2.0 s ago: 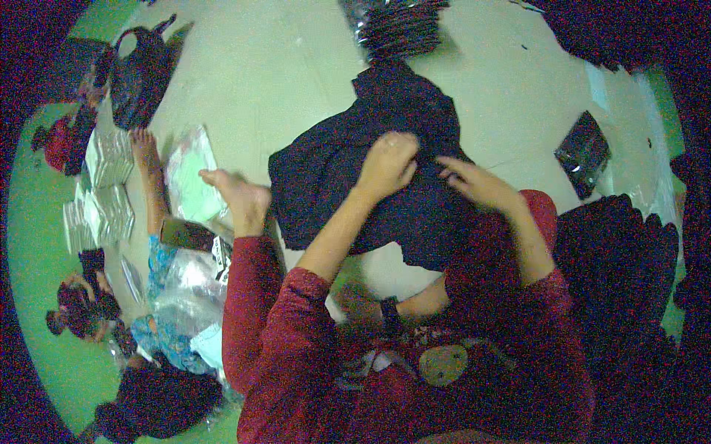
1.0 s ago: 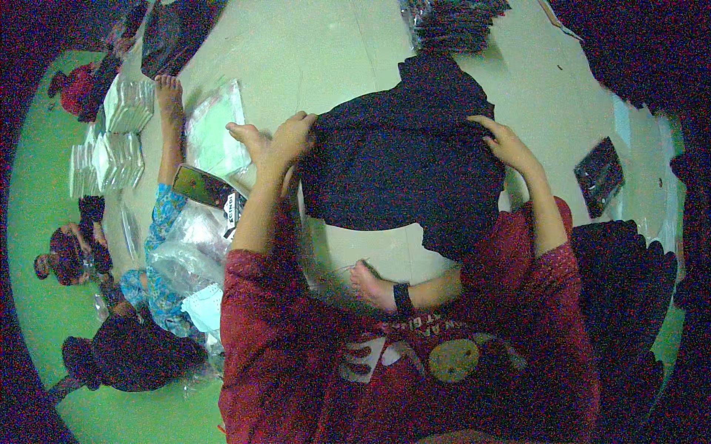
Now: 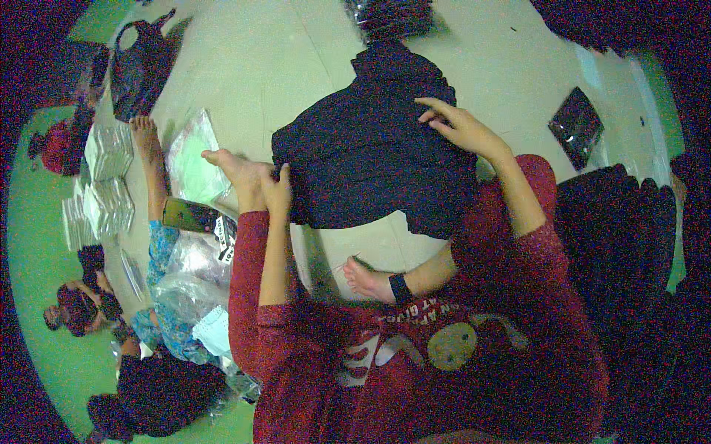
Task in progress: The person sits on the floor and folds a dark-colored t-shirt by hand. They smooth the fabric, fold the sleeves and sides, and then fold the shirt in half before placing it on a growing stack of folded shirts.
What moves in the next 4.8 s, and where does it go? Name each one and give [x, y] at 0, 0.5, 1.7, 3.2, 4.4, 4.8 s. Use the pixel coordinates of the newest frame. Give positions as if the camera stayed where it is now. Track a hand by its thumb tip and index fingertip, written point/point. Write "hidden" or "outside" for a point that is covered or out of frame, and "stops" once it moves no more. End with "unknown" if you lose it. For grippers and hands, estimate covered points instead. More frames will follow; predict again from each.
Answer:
dark t-shirt: [375, 172] [430, 139] [399, 113] [303, 50] [303, 56] [303, 56]
left hand: [283, 167]/[267, 163] [406, 104]/[387, 99] [382, 104]/[363, 101] [320, 80]/[316, 73] [251, 132]/[249, 122] [327, 93]/[321, 79]
right hand: [434, 125]/[418, 100] [483, 109]/[476, 83] [475, 128]/[467, 107] [462, 143]/[452, 118] stops

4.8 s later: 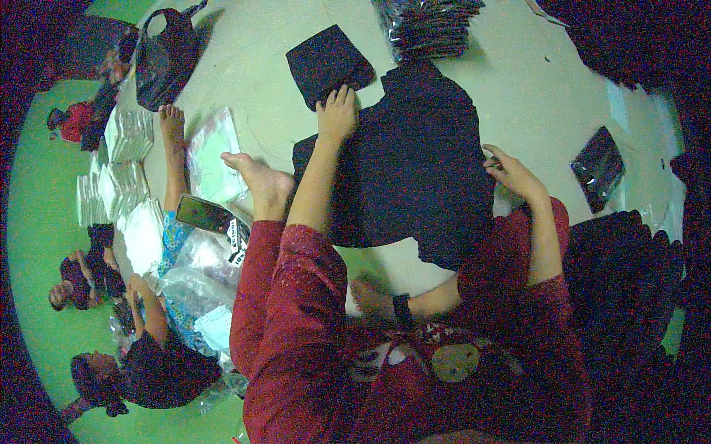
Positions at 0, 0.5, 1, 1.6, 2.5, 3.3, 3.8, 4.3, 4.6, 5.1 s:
left hand: [354, 106]/[349, 91] [339, 122]/[335, 110] [344, 92]/[337, 88] [251, 161]/[246, 160] [237, 231]/[234, 228] unknown
right hand: [488, 171]/[482, 146] [488, 171]/[481, 147] [486, 173]/[479, 148] [495, 171]/[491, 146] [510, 170]/[507, 149] stops

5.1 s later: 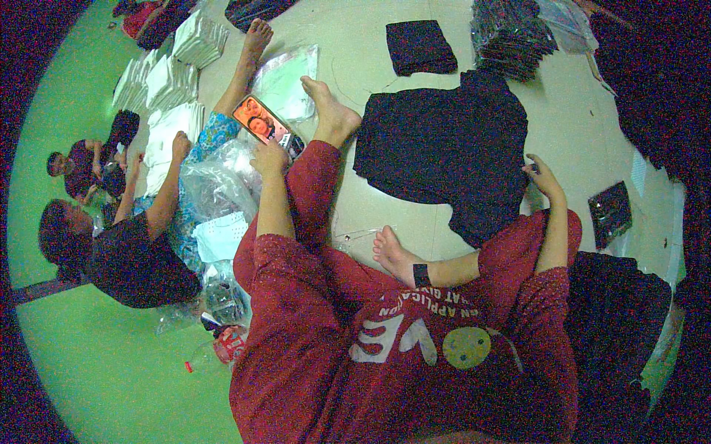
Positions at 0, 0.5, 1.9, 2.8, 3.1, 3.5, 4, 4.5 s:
left hand: [285, 144]/[270, 141] [274, 109]/[231, 126] [467, 229]/[473, 220] [484, 209]/[487, 199] [438, 187]/[446, 177] [353, 176]/[359, 167] [365, 145]/[361, 148] [365, 141]/[355, 141]
right hand: [523, 169]/[526, 155] [527, 171]/[526, 156] [513, 201]/[515, 178] [484, 214]/[484, 186] [493, 213]/[485, 192] [497, 225]/[484, 208] [517, 141]/[510, 117] [502, 184]/[494, 163]

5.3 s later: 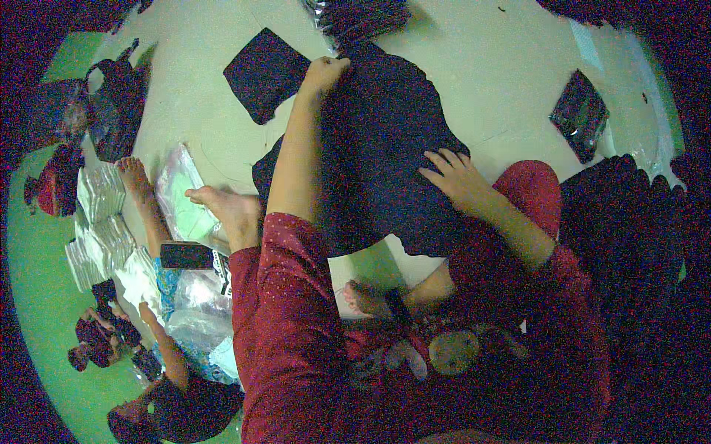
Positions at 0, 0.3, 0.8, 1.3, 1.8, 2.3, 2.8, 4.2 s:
dark t-shirt: [369, 139] [372, 141] [353, 155] [356, 153] [352, 168] [359, 184] [369, 171] [381, 143]
left hand: [351, 64]/[340, 69] [379, 105]/[368, 77] [414, 154]/[414, 120] [342, 143]/[340, 122] [268, 193]/[249, 179] [276, 191]/[260, 180] [285, 168]/[270, 165] [375, 125]/[347, 120]
right hand: [452, 188]/[424, 168] [469, 167]/[442, 142] [431, 116]/[408, 90] [427, 128]/[401, 115] [454, 132]/[421, 119] [469, 171]/[450, 132] [470, 141]/[462, 102] [475, 143]/[465, 116]

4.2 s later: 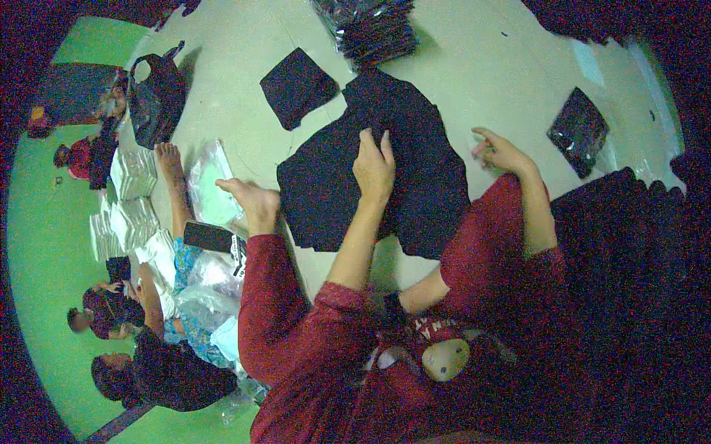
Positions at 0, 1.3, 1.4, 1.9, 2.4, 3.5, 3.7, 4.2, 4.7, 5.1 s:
dark t-shirt: [389, 150] [295, 88] stops
dark t-shirt: hidden [374, 171] [375, 173] [373, 180] [376, 171] [369, 181] [369, 181] [369, 171] [364, 166] [379, 154]
left hand: [383, 133]/[361, 129] [423, 226]/[420, 212] [432, 254]/[432, 239] [428, 258]/[429, 250] [391, 180]/[393, 176] [303, 246]/[302, 233] [306, 251]/[306, 241] [296, 221]/[292, 213] [298, 221]/[287, 209] [357, 98]/[348, 100]
right hand: [478, 156]/[470, 131] [474, 168]/[456, 142] [473, 169]/[459, 143] [473, 164]/[464, 140] [477, 162]/[467, 137] [459, 231]/[430, 213] [457, 229]/[427, 212] [423, 141]/[405, 100] [439, 187]/[410, 162] [440, 193]/[411, 180]

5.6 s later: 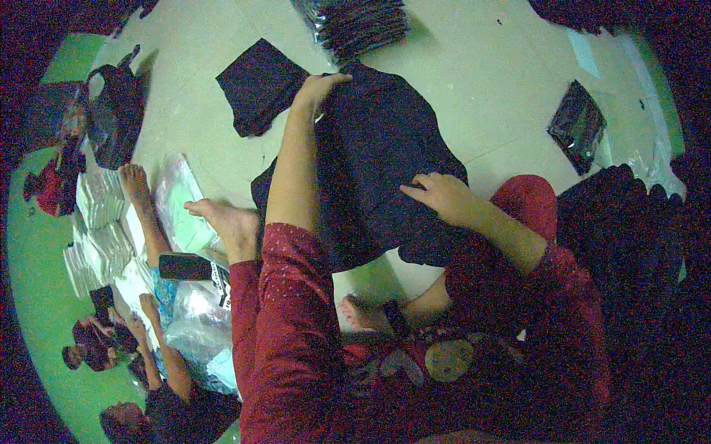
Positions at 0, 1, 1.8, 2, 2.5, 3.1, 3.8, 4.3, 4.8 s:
dark t-shirt: [364, 155] [353, 162] [348, 164] [346, 165] [350, 180] [351, 196] [361, 192] [395, 178] [372, 179]
left hand: [351, 77]/[344, 81] [297, 170]/[296, 150] [269, 183]/[262, 179] [262, 188]/[255, 185] [255, 209]/[242, 192] [263, 210]/[224, 194] [272, 181]/[244, 174] [427, 149]/[402, 129] [346, 170]/[328, 176]
right hand: [434, 201]/[403, 187] [413, 126]/[384, 107] [422, 110]/[394, 96] [421, 108]/[394, 95] [433, 139]/[405, 123] [455, 179]/[431, 160] [450, 152]/[433, 129] [447, 139]/[438, 116] [449, 139]/[440, 118]

